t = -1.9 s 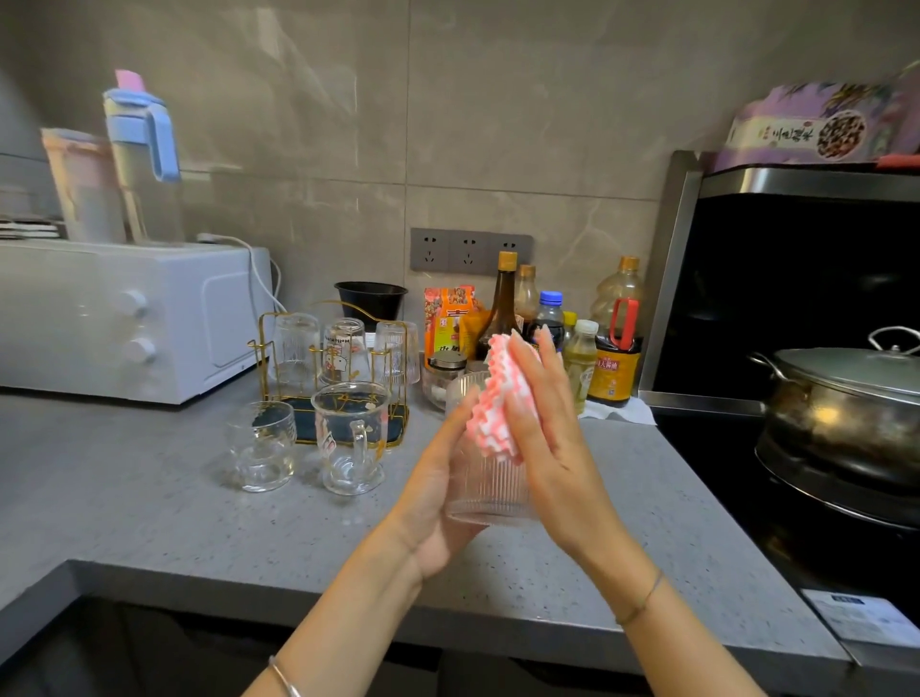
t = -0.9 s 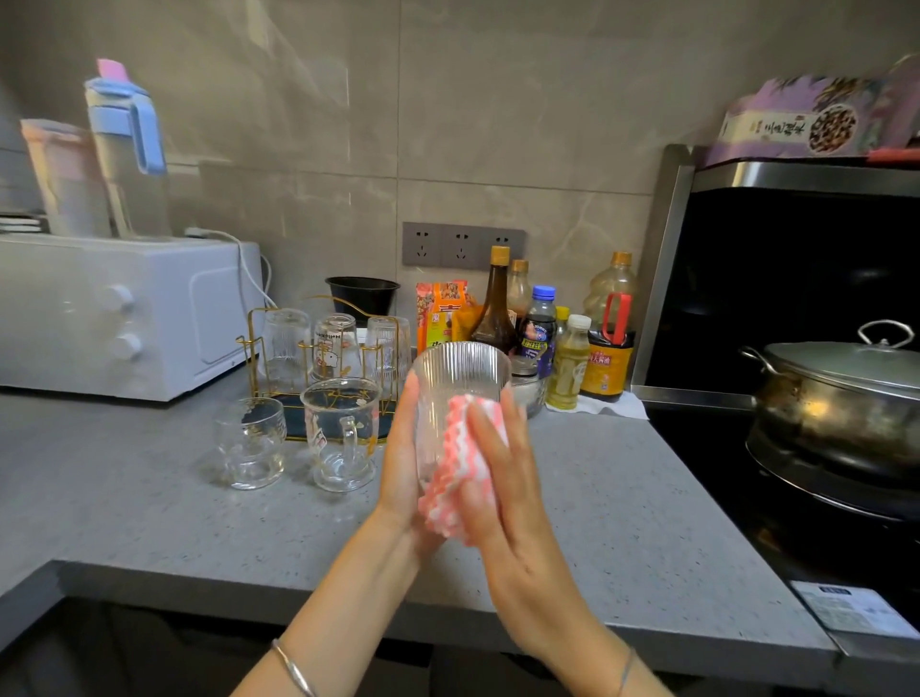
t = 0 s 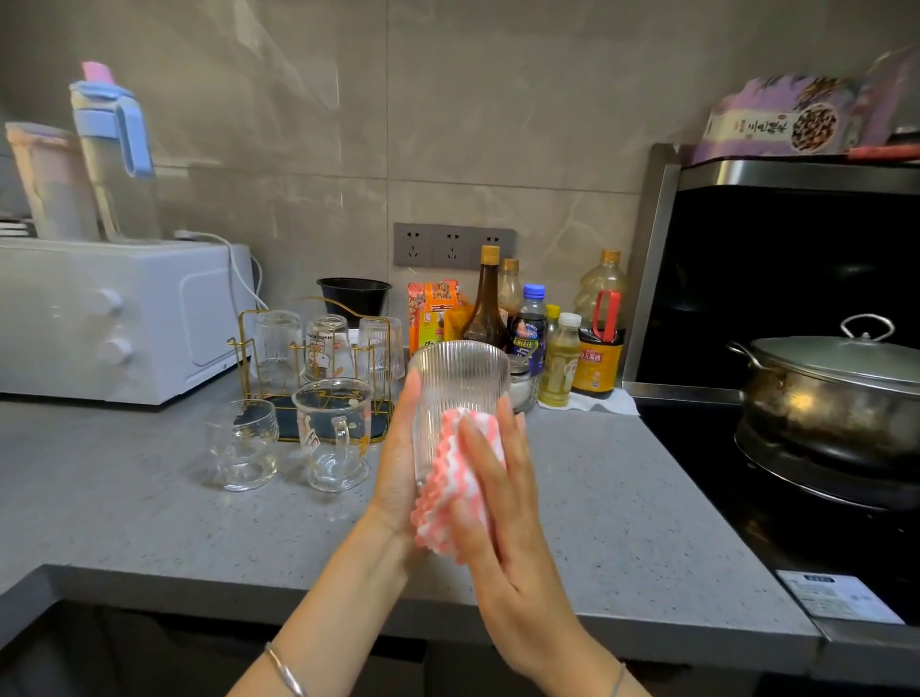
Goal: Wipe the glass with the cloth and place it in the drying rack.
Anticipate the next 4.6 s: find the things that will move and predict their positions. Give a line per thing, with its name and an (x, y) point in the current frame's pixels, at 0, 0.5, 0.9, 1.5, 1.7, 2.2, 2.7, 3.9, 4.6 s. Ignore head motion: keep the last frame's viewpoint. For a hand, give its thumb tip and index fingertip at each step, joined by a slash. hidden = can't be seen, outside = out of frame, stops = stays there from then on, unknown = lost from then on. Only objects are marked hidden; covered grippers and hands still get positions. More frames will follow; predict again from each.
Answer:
ribbed clear glass tumbler: (459, 417) (478, 477) (441, 475) (417, 476) (417, 476) (475, 486) (491, 484) (504, 484) (495, 463)
pink and white striped cloth: (456, 481) (491, 434) (436, 560) (443, 501) (465, 540) (502, 391) (512, 460) (503, 495) (504, 474)
left hand: (422, 367)/(493, 381) (464, 443)/(512, 433) (403, 450)/(485, 459) (380, 463)/(464, 447) (376, 453)/(457, 453) (440, 447)/(492, 460) (437, 426)/(501, 461) (459, 417)/(476, 449) (452, 402)/(470, 410)
right hand: (458, 497)/(464, 415) (484, 433)/(490, 363) (427, 581)/(420, 478) (378, 558)/(430, 422) (423, 567)/(432, 464) (503, 359)/(477, 391) (501, 500)/(493, 476) (476, 526)/(462, 479) (464, 518)/(456, 465)

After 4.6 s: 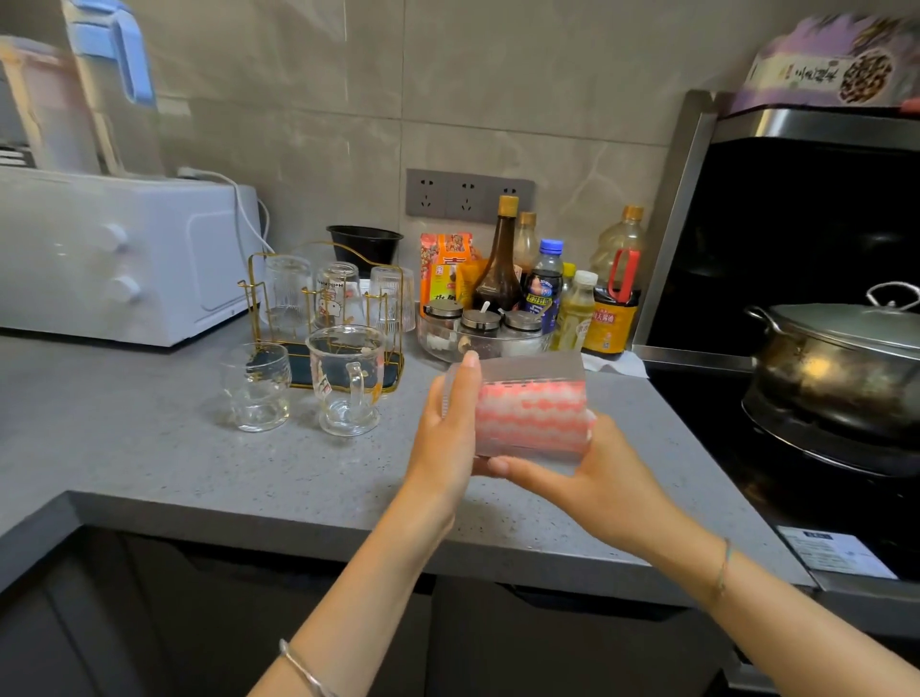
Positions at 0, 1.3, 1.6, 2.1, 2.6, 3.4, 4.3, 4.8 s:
ribbed clear glass tumbler: (517, 408) (536, 429) (522, 422) (525, 418) (522, 415) (524, 403) (529, 415) (523, 463)
pink and white striped cloth: (529, 417) (542, 425) (536, 431) (530, 412) (541, 415) (541, 410) (536, 416) (536, 452)
left hand: (476, 345)/(490, 358) (523, 413)/(507, 366) (495, 357)/(493, 383) (512, 407)/(491, 358) (488, 374)/(495, 379) (487, 362)/(493, 375) (515, 404)/(496, 350) (526, 392)/(562, 449)
right hand: (487, 458)/(481, 406) (533, 433)/(503, 398) (499, 458)/(474, 421) (525, 412)/(496, 382) (510, 420)/(484, 400) (506, 442)/(491, 393) (510, 426)/(492, 383) (550, 490)/(512, 442)

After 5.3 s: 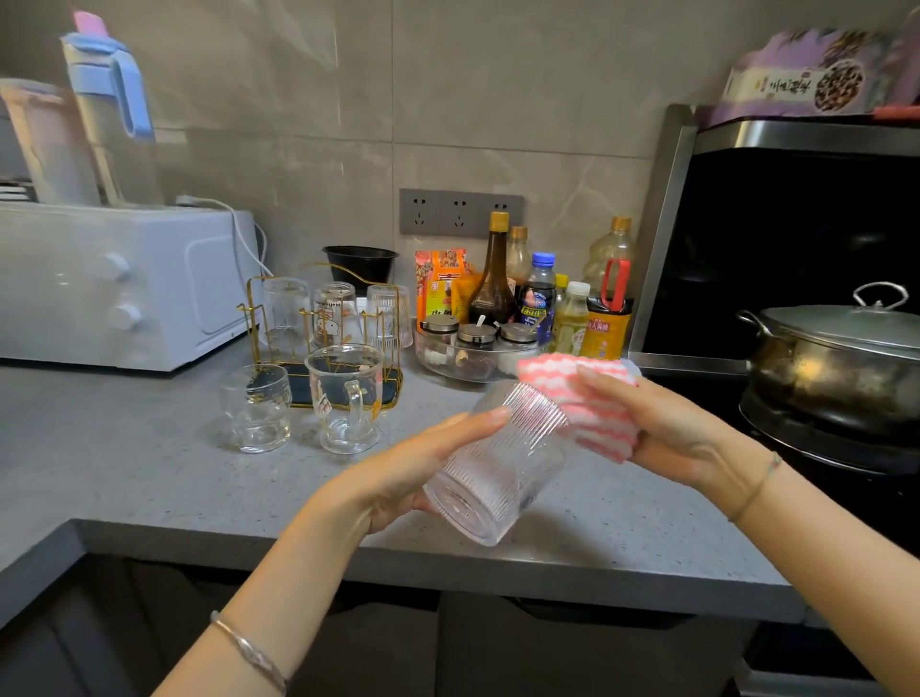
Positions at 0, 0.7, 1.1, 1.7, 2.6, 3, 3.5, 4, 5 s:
ribbed clear glass tumbler: (500, 460) (471, 385) (476, 380) (473, 379) (490, 404) (498, 427) (530, 387) (527, 386) (534, 382)
pink and white striped cloth: (582, 402) (513, 391) (509, 390) (499, 387) (544, 347) (534, 376) (567, 353) (578, 339) (581, 344)
left hand: (503, 414)/(522, 420) (443, 337)/(541, 376) (451, 350)/(526, 366) (444, 344)/(528, 376) (491, 386)/(512, 386) (489, 378)/(540, 400) (586, 449)/(518, 337) (507, 368)/(571, 401) (587, 426)/(535, 356)
right hand: (572, 378)/(547, 377) (497, 444)/(479, 376) (500, 433)/(480, 367) (462, 479)/(457, 373) (545, 331)/(524, 301) (513, 355)/(503, 379) (544, 308)/(542, 345) (554, 300)/(547, 309) (555, 305)/(546, 317)

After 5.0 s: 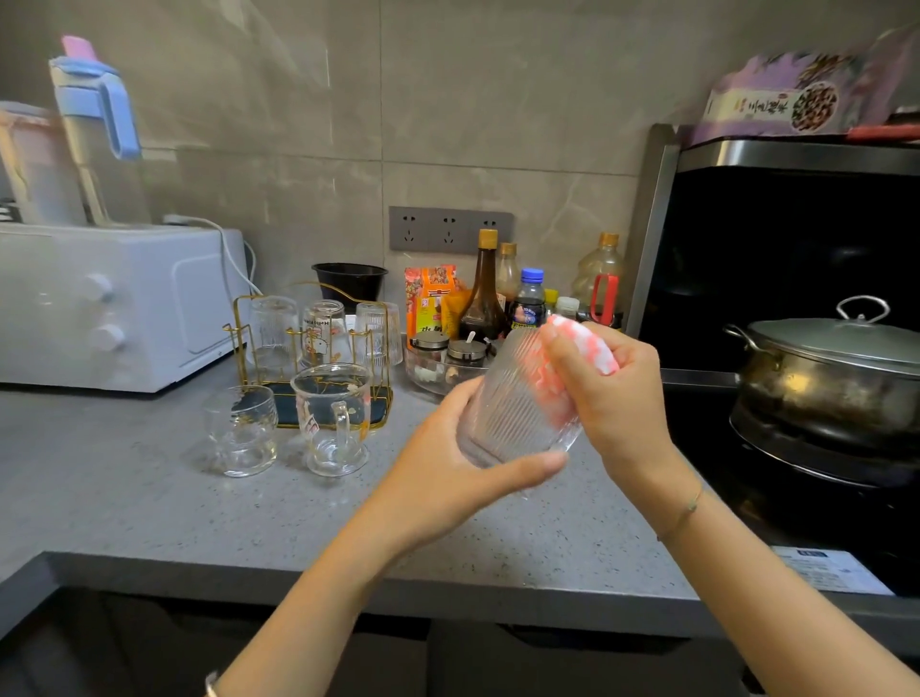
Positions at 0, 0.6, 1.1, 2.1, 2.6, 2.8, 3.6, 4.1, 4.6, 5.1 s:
ribbed clear glass tumbler: (520, 405) (498, 400) (489, 405) (496, 405) (510, 410) (500, 416) (495, 435) (460, 458) (461, 469) (422, 392)
pink and white striped cloth: (566, 366) (553, 356) (539, 359) (549, 360) (556, 378) (552, 375) (538, 383) (552, 426) (563, 499) (563, 499)
left hand: (573, 452)/(521, 378) (464, 375)/(543, 402) (518, 425)/(509, 378) (479, 385)/(541, 411) (560, 456)/(510, 371) (521, 433)/(517, 400) (515, 437)/(519, 411) (431, 430)/(483, 444) (438, 441)/(488, 460) (394, 358)/(432, 370)
right hand: (539, 327)/(531, 339) (531, 317)/(516, 326) (514, 321)/(502, 341) (528, 331)/(514, 349) (526, 338)/(521, 358) (526, 336)/(518, 365) (507, 349)/(506, 381) (562, 398)/(536, 410) (535, 456)/(526, 434) (402, 448)/(455, 356)

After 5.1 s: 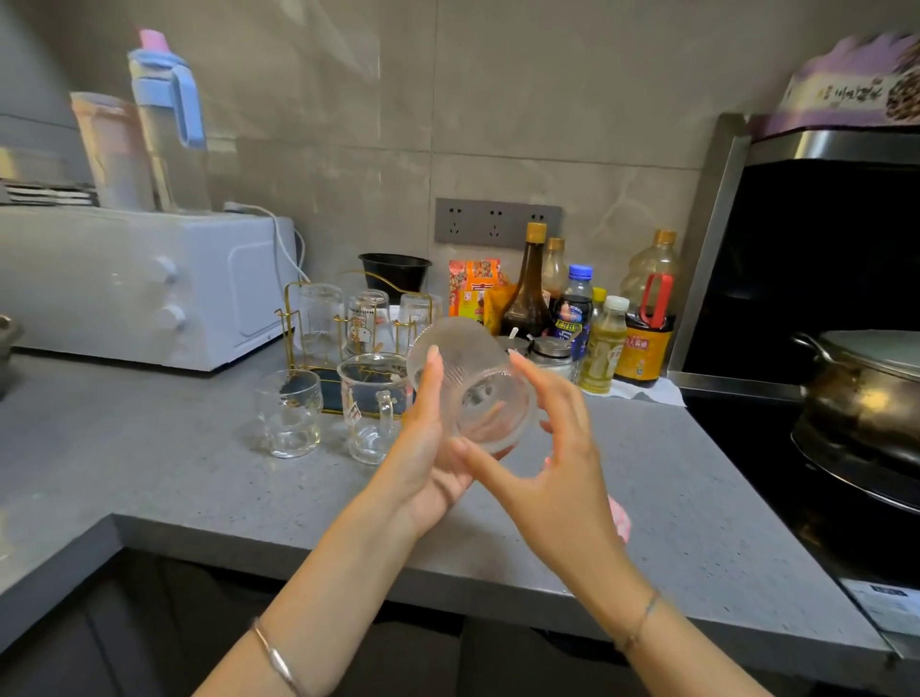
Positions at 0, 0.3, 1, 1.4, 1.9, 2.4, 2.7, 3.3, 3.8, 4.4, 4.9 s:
ribbed clear glass tumbler: (471, 387) (413, 330) (317, 263) (283, 289) (288, 327) (282, 345) stops
pink and white striped cloth: (617, 519) (617, 519) (617, 519) (617, 519) (617, 519) (617, 519) (617, 519) (617, 519) (617, 519) (617, 519) (568, 491)
small clear glass cup: (290, 412) (290, 412) (290, 412) (290, 412) (290, 412) (290, 412) (290, 412) (290, 412) (292, 411) (348, 366) (496, 450)
left hand: (443, 350)/(479, 365) (397, 304)/(437, 326) (223, 388)/(233, 403) (229, 401)/(237, 415) (237, 402)/(244, 425) (237, 402)/(241, 428) (237, 402)/(241, 424) (229, 381)/(232, 375) (323, 417)/(264, 377) (385, 383)/(322, 327) (527, 466)/(479, 408)
right hand: (451, 442)/(507, 351) (385, 356)/(455, 295) (307, 243)/(343, 217) (253, 275)/(292, 241) (255, 307)/(292, 292) (244, 326)/(281, 314) (244, 325)/(280, 304) (285, 317)/(300, 288) (332, 335)/(334, 315) (483, 382)/(478, 368) (540, 462)/(573, 473)

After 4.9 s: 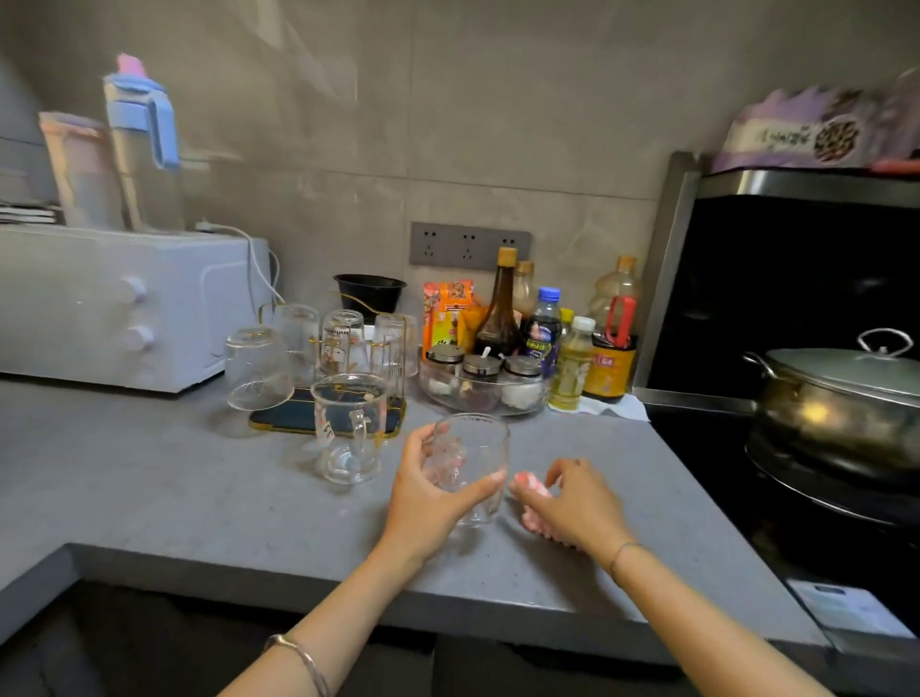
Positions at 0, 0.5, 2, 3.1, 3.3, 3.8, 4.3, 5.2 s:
pink and white striped cloth: (540, 507) (583, 467) (498, 428) (518, 382) (516, 377) (508, 404) (484, 437) (499, 425)
small clear glass cup: (469, 467) (468, 469) (484, 425) (477, 424) (474, 419) (474, 418) (464, 412) (472, 422)
left hand: (498, 482)/(453, 427) (486, 448)/(467, 443) (470, 368)/(508, 384) (460, 373)/(518, 392) (459, 373)/(516, 386) (465, 375)/(520, 396) (447, 368)/(509, 397) (470, 378)/(525, 407)
right hand: (512, 478)/(544, 489) (601, 443)/(574, 438) (484, 433)/(461, 382) (501, 357)/(483, 318) (502, 360)/(494, 308) (486, 395)/(482, 331) (470, 428)/(459, 364) (492, 426)/(502, 364)

